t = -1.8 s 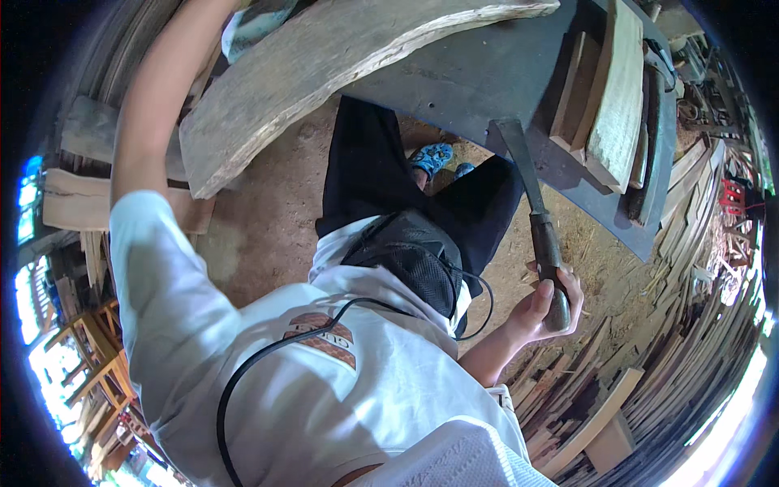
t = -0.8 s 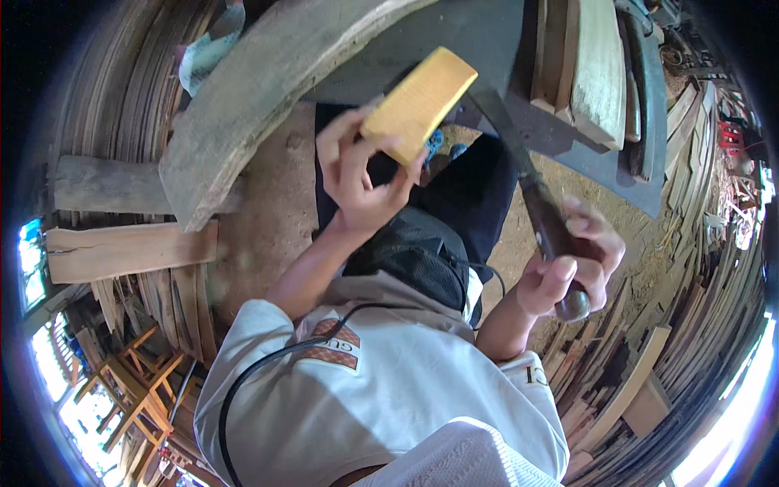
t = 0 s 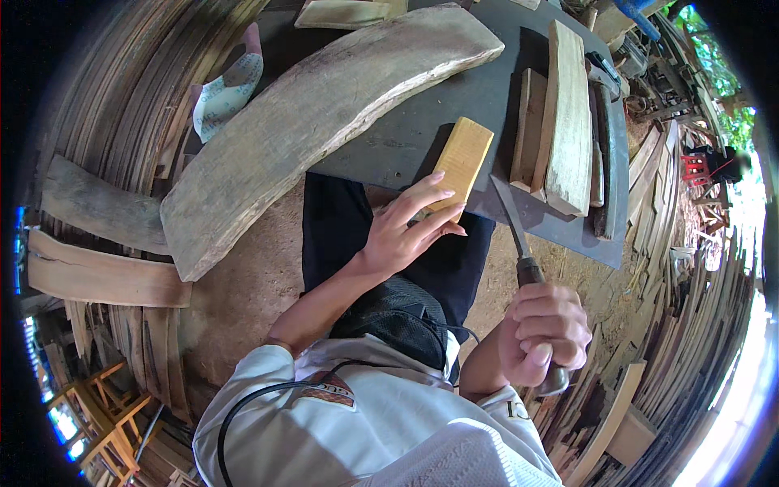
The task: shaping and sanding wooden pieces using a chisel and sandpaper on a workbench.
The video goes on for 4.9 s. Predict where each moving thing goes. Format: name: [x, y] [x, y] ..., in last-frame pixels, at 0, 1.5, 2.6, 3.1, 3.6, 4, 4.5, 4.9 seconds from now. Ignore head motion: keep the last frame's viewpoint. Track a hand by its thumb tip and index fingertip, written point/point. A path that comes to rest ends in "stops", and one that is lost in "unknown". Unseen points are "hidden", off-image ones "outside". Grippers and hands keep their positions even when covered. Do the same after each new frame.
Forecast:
chisel with dark wooden handle: [527, 265] [481, 221] [442, 270] [381, 220] [413, 262] [429, 248] [436, 220] [454, 197]
left hand: [458, 228]/[461, 209] [436, 260]/[459, 240] [418, 235]/[373, 152] [326, 364]/[343, 317] [359, 394]/[360, 353] [396, 369]/[388, 337] [422, 324]/[409, 301] [452, 287]/[427, 277]
right hand: [545, 345]/[535, 344] [464, 310]/[480, 316] [382, 266]/[405, 256] [466, 226]/[461, 235] [431, 213]/[423, 233] [434, 215]/[419, 230] [441, 213]/[422, 229] [447, 212]/[427, 226]

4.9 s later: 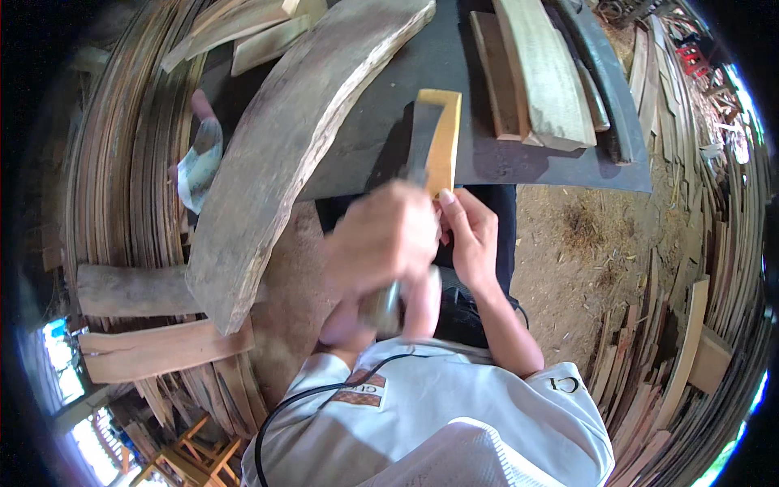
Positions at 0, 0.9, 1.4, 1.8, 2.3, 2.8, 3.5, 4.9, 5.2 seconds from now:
small yellow wooden block: [441, 144] [430, 148] [441, 144] [440, 144] [438, 146] [438, 146] [438, 146] [439, 229] [441, 218]
chisel with dark wooden handle: [411, 189] [374, 158] [376, 155] [374, 159] [370, 164] stops
sandpaper sheet with blue-printed backing: [200, 162] [200, 162] [200, 162] [200, 162] [194, 166] [156, 174] [550, 165] [456, 179] [458, 183]
left hand: [442, 285]/[417, 279] [412, 220]/[379, 201] [414, 204]/[384, 196] [403, 217]/[398, 213] [172, 222]/[187, 190] [116, 251]/[118, 219] [468, 261]/[468, 230] [449, 246]/[439, 213] [446, 258]/[444, 225]
right hand: [441, 192]/[429, 212] [452, 195]/[440, 218] [471, 187]/[450, 204] [471, 185]/[450, 204] [475, 186]/[450, 201] [493, 216]/[490, 207] [545, 220]/[536, 206] [470, 238]/[462, 222] [468, 251]/[449, 229]

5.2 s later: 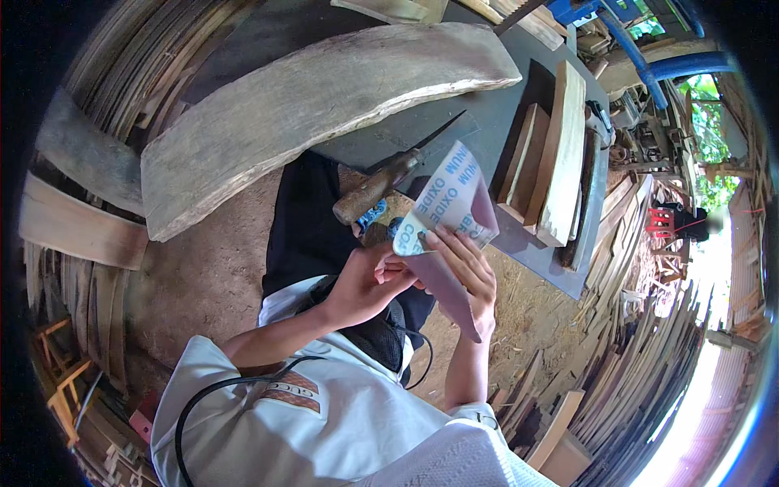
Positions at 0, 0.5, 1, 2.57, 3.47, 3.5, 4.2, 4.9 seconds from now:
small yellow wooden block: [423, 239] [447, 224] [445, 224] [485, 187] [429, 237] [429, 241] [442, 232] [488, 207]
sandpaper sheet with blue-printed backing: [448, 219] [499, 194] [496, 191] [428, 194] [465, 191] [465, 193] [457, 181] [342, 43]
left hand: [414, 273]/[423, 246] [428, 266]/[436, 227] [428, 255]/[438, 226] [381, 210]/[423, 202] [417, 216]/[466, 227] [417, 218]/[467, 227] [392, 210]/[430, 209] [294, 77]/[317, 62]
right hand: [431, 277]/[428, 251] [471, 244]/[467, 218] [468, 242]/[458, 224] [466, 257]/[489, 254] [433, 248]/[420, 246] [434, 248]/[420, 247] [432, 248]/[410, 250] [468, 237]/[436, 244]

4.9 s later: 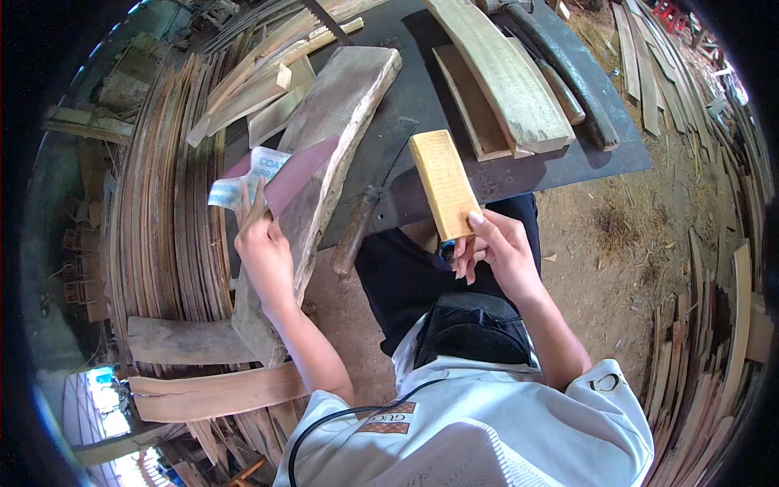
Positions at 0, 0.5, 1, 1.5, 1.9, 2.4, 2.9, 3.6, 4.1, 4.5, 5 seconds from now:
small yellow wooden block: [446, 185] [421, 179] [415, 174] [415, 174] [397, 189] [394, 199] [401, 202] [413, 192] [415, 188] [414, 188] [407, 182]
chisel with dark wooden handle: [369, 201] [369, 201] [369, 201] [417, 183] [543, 151] [538, 157] [531, 159] [507, 181] [480, 302] [455, 268] [448, 267]
sandpaper sheet with blue-printed backing: [270, 178] [282, 197] stops
left hand: [270, 221]/[273, 200] [278, 253]/[264, 214] [268, 300]/[244, 272] [379, 289]/[380, 274] [446, 232]/[463, 238] [460, 229]/[464, 237] [472, 240]/[451, 235] [484, 223]/[453, 192] [494, 225]/[453, 189] [492, 227]/[459, 194] [489, 222]/[453, 189]
right hand: [476, 213]/[461, 239] [448, 225]/[471, 242] [373, 259]/[349, 223] [432, 248]/[420, 211] [561, 243]/[593, 217] [547, 222]/[574, 199] [531, 200]/[554, 200] [518, 238]/[539, 249] [489, 377]/[522, 374] [466, 347]/[505, 347] [455, 348]/[491, 349]

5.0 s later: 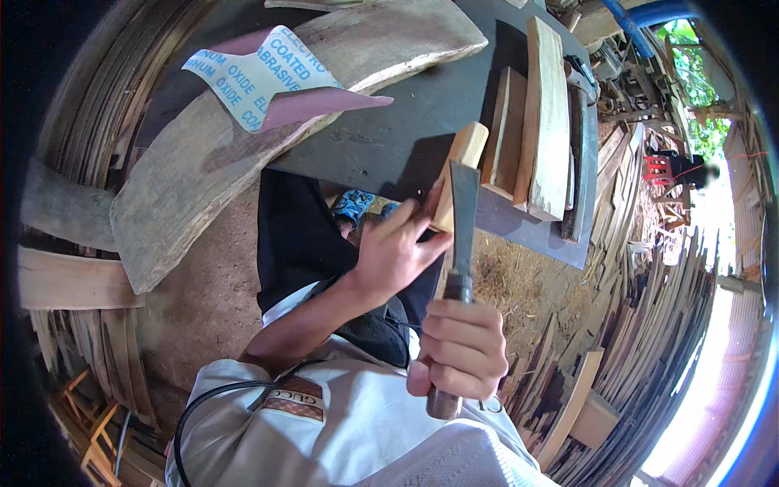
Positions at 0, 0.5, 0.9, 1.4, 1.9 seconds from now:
chisel with dark wooden handle: [459, 282] [454, 273] [453, 293] [468, 220] [471, 243]
right hand: [413, 356]/[441, 365] [400, 352]/[428, 356] [400, 349]/[431, 359] [410, 290]/[433, 308] [428, 314]/[443, 322]

